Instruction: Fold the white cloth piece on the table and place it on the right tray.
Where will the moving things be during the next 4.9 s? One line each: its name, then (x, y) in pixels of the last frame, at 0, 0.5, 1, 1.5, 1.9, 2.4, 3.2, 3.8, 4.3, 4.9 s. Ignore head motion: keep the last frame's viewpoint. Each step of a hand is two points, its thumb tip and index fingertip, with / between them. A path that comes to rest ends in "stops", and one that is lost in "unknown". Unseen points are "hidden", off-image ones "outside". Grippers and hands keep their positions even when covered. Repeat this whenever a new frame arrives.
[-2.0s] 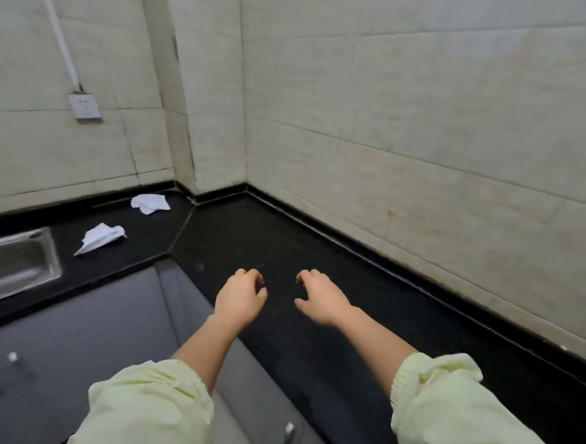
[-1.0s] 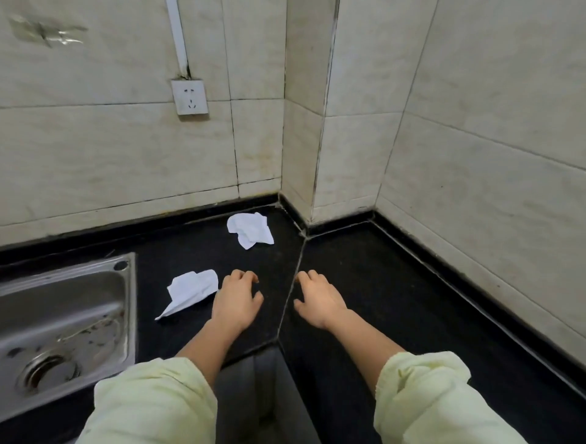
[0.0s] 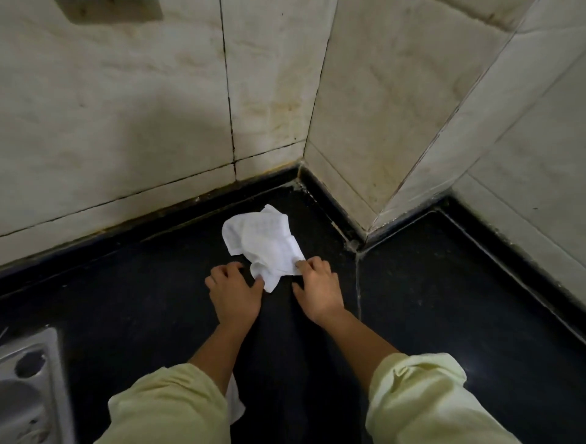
white cloth: (264, 244) (263, 240) (375, 302) (476, 371) (544, 364) outside (425, 412) (428, 414) stops
left hand: (259, 275)/(239, 267) (265, 257)/(264, 261) (350, 266)/(354, 268) (460, 311)/(453, 307) (516, 350)/(514, 342) outside (385, 364)/(383, 357) (402, 422)/(379, 388) (393, 422)/(372, 385) (381, 415)/(371, 374)
right hand: (296, 279)/(297, 260) (306, 261)/(309, 263) (441, 288)/(451, 294) outside outside outside (491, 411)/(499, 414) outside outside (498, 442)/(501, 442)

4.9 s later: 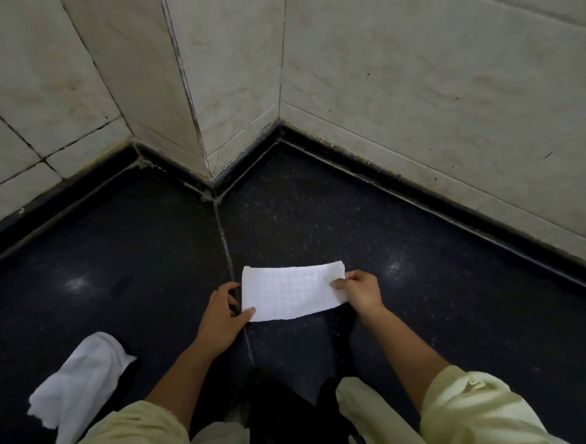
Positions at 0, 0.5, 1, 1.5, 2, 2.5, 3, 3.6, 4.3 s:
white cloth: (293, 291) (265, 290) (270, 280) (269, 292) (280, 292) (363, 329) outside outside hidden
left hand: (253, 307)/(241, 283) (254, 306)/(240, 280) (250, 304)/(240, 282) (236, 294)/(239, 302) (262, 300)/(261, 302) (349, 344)/(359, 318) outside outside unknown
right hand: (334, 281)/(337, 281) (272, 279)/(275, 277) (250, 298)/(253, 290) (299, 288)/(298, 292) (296, 296)/(293, 294) (386, 344)/(366, 329) outside outside unknown

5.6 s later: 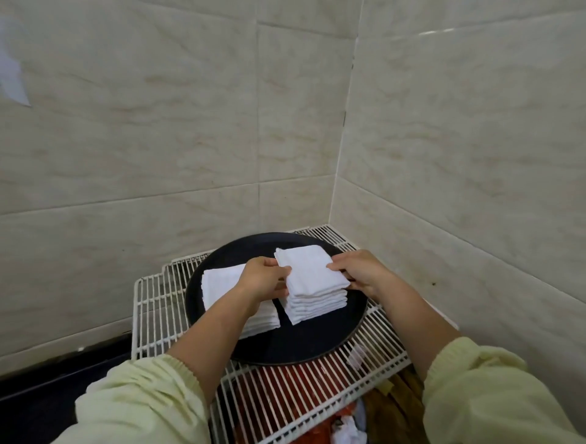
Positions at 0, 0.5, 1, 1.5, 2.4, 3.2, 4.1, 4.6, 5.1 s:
left hand: (290, 268)/(285, 267) (288, 274)/(278, 269) (194, 276)/(194, 269) outside unknown
right hand: (329, 268)/(326, 263) (328, 274)/(330, 272) (235, 271)/(240, 257) outside unknown

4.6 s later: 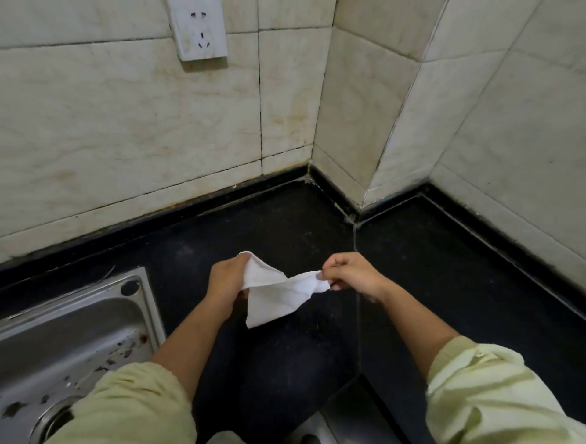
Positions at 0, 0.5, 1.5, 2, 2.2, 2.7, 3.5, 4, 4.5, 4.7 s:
white cloth: (278, 291) (322, 249) (321, 311) (323, 310) (322, 306) (318, 304) stops
left hand: (248, 255)/(252, 263) (276, 217)/(279, 229) (279, 328)/(279, 303) (266, 314)/(282, 314) (282, 312)/(284, 307) (285, 286)/(279, 292) (291, 293)/(279, 287) (287, 313)/(273, 303) (280, 311)/(273, 303) (279, 313)/(273, 304)
right hand: (318, 277)/(322, 277) (365, 228)/(370, 230) (365, 334)/(365, 329) (365, 315)/(367, 312) (360, 300)/(362, 300) (359, 289)/(361, 284) (352, 296)/(353, 296) (360, 318)/(371, 317) (363, 320)/(367, 322) (361, 315)/(365, 318)

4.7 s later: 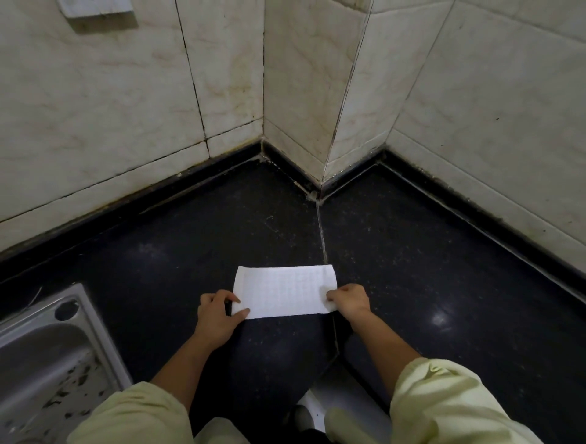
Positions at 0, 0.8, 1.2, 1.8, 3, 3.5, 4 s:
white cloth: (285, 291) (270, 289) (256, 286) (258, 285) (286, 301) (379, 319) outside
left hand: (247, 310)/(239, 302) (242, 305)/(232, 293) (241, 303)/(232, 294) (236, 305)/(234, 296) (268, 310)/(276, 292) (363, 311)/(369, 292) outside
right hand: (332, 296)/(335, 300) (293, 275)/(298, 271) (256, 291)/(256, 286) (244, 294)/(245, 303) (308, 309)/(300, 301) (406, 332)/(392, 314) outside

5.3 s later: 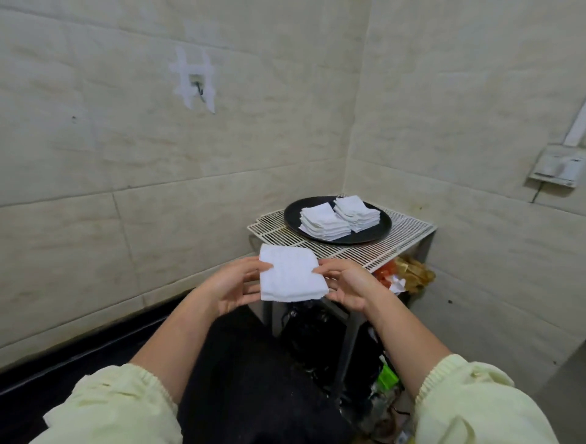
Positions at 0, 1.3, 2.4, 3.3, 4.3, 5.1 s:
white cloth: (291, 273) (333, 203) (331, 205) (337, 206) hidden hidden
left hand: (271, 269)/(275, 260) (316, 207)/(305, 206) (318, 216)/(301, 209) (209, 286)/(197, 280) unknown
right hand: (315, 274)/(310, 265) (340, 207)/(339, 207) (332, 207)/(326, 201) (241, 265)/(230, 258) unknown

